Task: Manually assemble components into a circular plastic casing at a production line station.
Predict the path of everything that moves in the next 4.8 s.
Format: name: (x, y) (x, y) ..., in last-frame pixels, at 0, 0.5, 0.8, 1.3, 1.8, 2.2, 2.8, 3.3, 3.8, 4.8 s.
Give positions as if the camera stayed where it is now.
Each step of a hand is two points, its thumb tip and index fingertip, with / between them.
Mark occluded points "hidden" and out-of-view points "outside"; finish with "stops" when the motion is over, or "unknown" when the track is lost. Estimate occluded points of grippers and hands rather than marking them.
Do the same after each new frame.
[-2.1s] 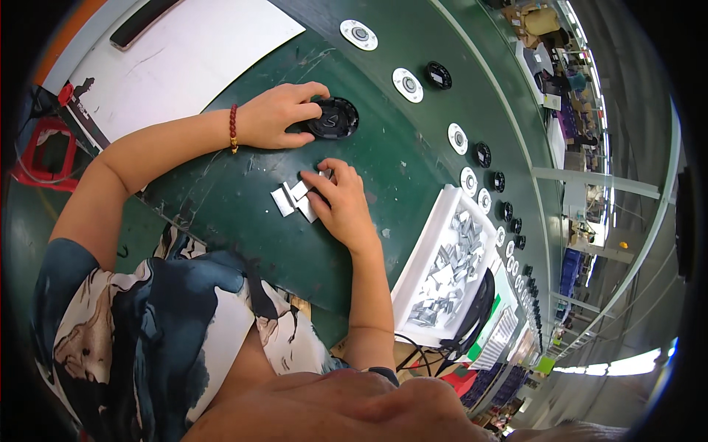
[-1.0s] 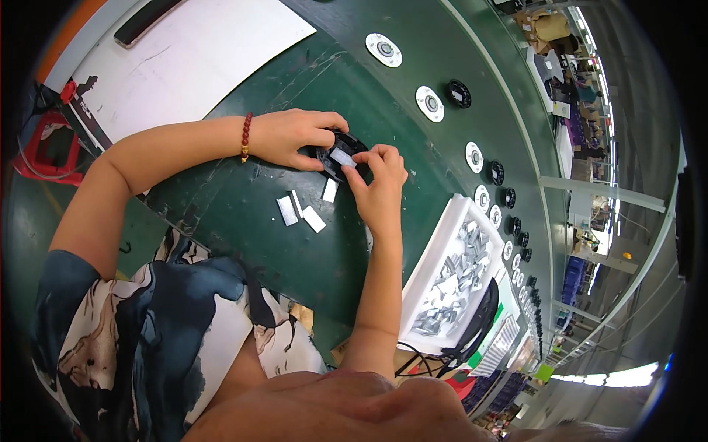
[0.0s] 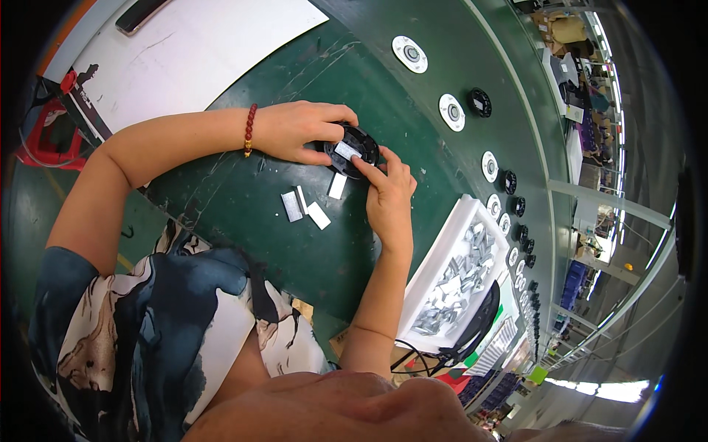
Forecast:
black round plastic casing: (352, 151) (354, 150) (353, 153) (354, 153) (416, 57) (460, 82) stops
black round plastic casing: hidden hidden hidden hidden outside outside (358, 104) (355, 125) (357, 119) (357, 120)
small silver metal plate: (347, 151) (350, 150) (352, 156) (350, 152) (412, 58) (457, 84) stops
small silver metal plate: (317, 215) (317, 215) (317, 215) (317, 215) (356, 211) (356, 206) (382, 178) (358, 130) (353, 120) (354, 121)
left hand: (324, 160)/(329, 144) (326, 158)/(339, 152) (324, 161)/(343, 151) (325, 162)/(366, 130) (391, 63)/(417, 29) (401, 30)/(409, 15) (330, 96)/(334, 93) (320, 134)/(326, 121) (326, 128)/(326, 118) (321, 131)/(340, 126)
right hand: (373, 182)/(356, 160) (377, 182)/(357, 158) (358, 206)/(368, 188) (321, 228)/(331, 217) (350, 225)/(364, 215) (350, 222)/(363, 212) (378, 196)/(387, 193) (364, 148)/(375, 137) (373, 145)/(369, 131) (374, 160)/(359, 139)

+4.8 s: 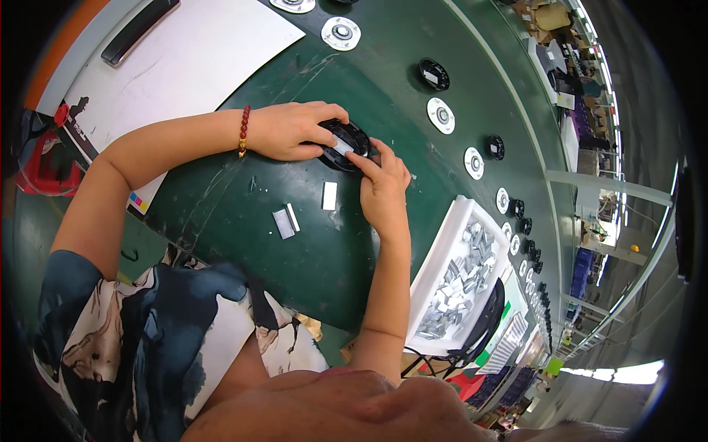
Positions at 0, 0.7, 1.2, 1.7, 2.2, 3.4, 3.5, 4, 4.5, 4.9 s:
black round plastic casing: (344, 146) (386, 101) (423, 64) stops
black round plastic casing: hidden outside outside (375, 23) (323, 141) (325, 141) (326, 140) (325, 138) (339, 139) (400, 39)
small silver metal plate: (342, 146) (381, 103) (421, 67) stops
small silver metal plate: (330, 196) (330, 196) (331, 192) (336, 184) (344, 180) (327, 145) (327, 145) (325, 141) (335, 139) (396, 40)
small silver metal plate: (293, 218) (293, 218) (293, 218) (293, 218) (293, 218) (293, 218) (293, 218) (293, 218) (293, 197) (358, 179)
left hand: (312, 154)/(330, 147) (353, 109)/(380, 87) (395, 44)/(401, 31) (346, 33)/(350, 30) (296, 140)/(313, 138) (306, 161)/(313, 152) (306, 161)/(311, 152) (304, 159)/(309, 150) (308, 161)/(338, 134) (387, 59)/(398, 34)
right hand: (367, 178)/(351, 158) (317, 209)/(339, 198) (323, 206)/(339, 199) (330, 198)/(341, 192) (346, 201)/(357, 193) (357, 184)/(340, 165) (357, 184)/(340, 165) (350, 186)/(345, 167) (301, 206)/(307, 201) (363, 192)/(368, 189)

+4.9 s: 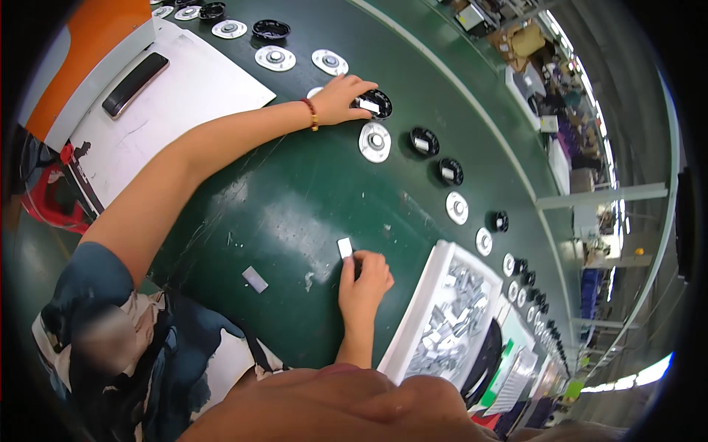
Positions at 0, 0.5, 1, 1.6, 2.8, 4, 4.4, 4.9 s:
black round plastic casing: (372, 104) (385, 140) stops
black round plastic casing: (271, 30) (271, 30) (330, 68) (306, 214) (302, 220) (305, 214) (337, 89) (347, 74)
small silver metal plate: (368, 106) (392, 139) stops
small silver metal plate: (345, 248) (344, 246) (346, 244) (352, 240) (306, 220) (304, 215) (335, 91) (345, 77)
small silver metal plate: (254, 280) (254, 280) (254, 280) (254, 280) (254, 280) (256, 272) (261, 263) (267, 262)
left hand: (367, 120)/(377, 91) (314, 54)/(320, 45) (311, 78)/(312, 76) (288, 232)/(296, 213) (290, 233)/(291, 224) (288, 227)/(322, 197) (329, 102)/(341, 70) (308, 50)/(311, 36)
right hand: (350, 261)/(355, 258) (336, 257)/(351, 253) (343, 256)/(353, 252) (351, 250)/(360, 249) (339, 248)/(321, 230) (263, 287)/(271, 273) (267, 277)/(274, 264) (271, 275)/(279, 262)

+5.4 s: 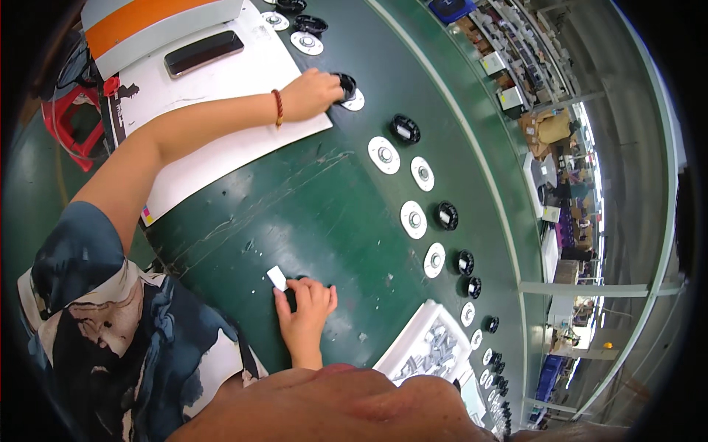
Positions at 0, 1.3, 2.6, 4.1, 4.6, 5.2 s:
black round plastic casing: (343, 86) (319, 241) (316, 255) (313, 250) (333, 269) (336, 285)
small silver metal plate: (278, 278) (301, 277) (324, 260) (312, 259) (318, 261) (315, 255)
left hand: (326, 100)/(331, 100) (312, 216)/(322, 226) (295, 266)/(302, 253) (291, 259)/(298, 254) (289, 259)/(333, 242) (284, 247)/(330, 234)
right hand: (276, 291)/(288, 282) (297, 292)/(309, 287) (323, 273)/(335, 268) (329, 291)/(318, 273) (415, 389)/(433, 390) (437, 362)/(450, 369)

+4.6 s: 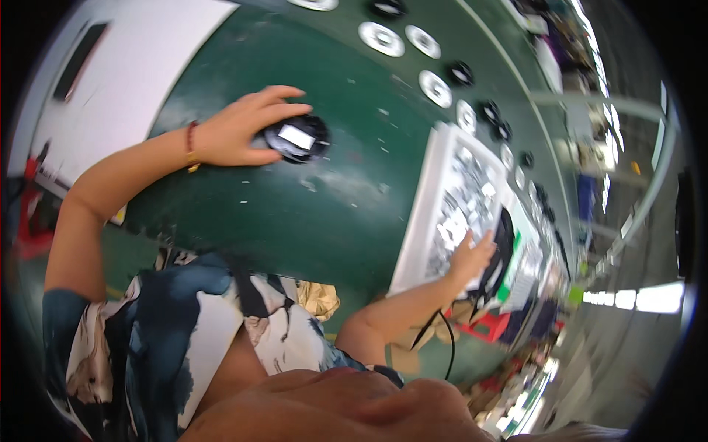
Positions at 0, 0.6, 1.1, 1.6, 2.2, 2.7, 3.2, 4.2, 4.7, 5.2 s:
black round plastic casing: (299, 137) (283, 123) (284, 122) (287, 121) (283, 118) (282, 114) (286, 115) (316, 124) (301, 97) (343, 4)
small silver metal plate: (297, 137) (281, 123) (282, 122) (287, 122) (281, 118) (280, 115) (284, 116) (316, 125) (299, 98) (338, 6)
left hand: (268, 152)/(301, 108) (257, 144)/(295, 103) (262, 145)/(299, 103) (265, 146)/(302, 104) (256, 139)/(297, 100) (259, 135)/(297, 98) (260, 137)/(301, 99) (276, 148)/(316, 105) (281, 121)/(311, 75) (339, 15)/outside
right hand: (462, 226)/(480, 222) (473, 189)/(488, 194) (464, 174)/(473, 186) (454, 171)/(467, 184) (442, 175)/(451, 182) (444, 173)/(443, 182) (434, 180)/(441, 194) (477, 194)/(478, 199) (296, 169)/(313, 167) (288, 128)/(288, 110)

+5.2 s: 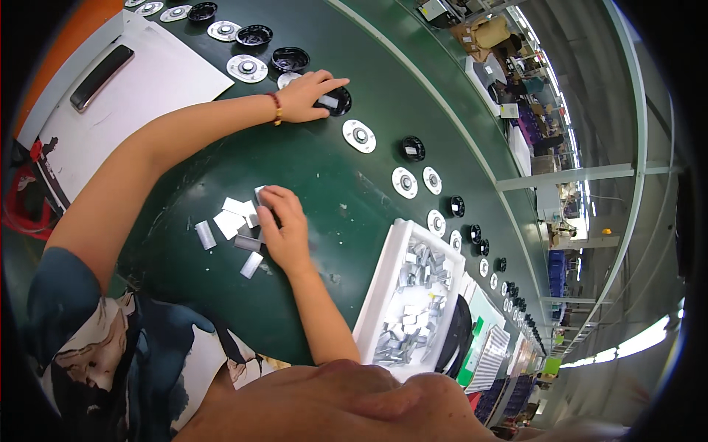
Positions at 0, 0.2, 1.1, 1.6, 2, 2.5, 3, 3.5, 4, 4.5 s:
black round plastic casing: (333, 101) (357, 99) (410, 129) stops
black round plastic casing: (290, 59) (290, 59) (290, 59) (290, 59) (290, 59) (353, 102) (337, 190) (311, 216) (324, 228) (321, 236)
small silver metal plate: (329, 102) (354, 100) (407, 131) stops
small silver metal plate: (261, 194) (259, 195) hidden hidden (306, 227) (301, 229) (323, 226) (321, 251) (360, 223) (324, 235)
left hand: (325, 113)/(349, 82) (351, 111)/(371, 84) (306, 347)/(256, 310) (390, 356)/(369, 343) (321, 49)/(338, 43) (330, 103)/(335, 99) (301, 177)/(306, 170) (294, 180)/(298, 173) (294, 238)/(296, 224) (288, 242)/(292, 228)
right hand: (261, 212)/(264, 196) (256, 211)/(259, 200) (272, 234)/(276, 218) (300, 245)/(307, 227) (305, 242)/(316, 229) (308, 243)/(316, 232) (327, 241)/(335, 234) (329, 258)/(325, 253) (362, 236)/(364, 231) (331, 250)/(339, 238)

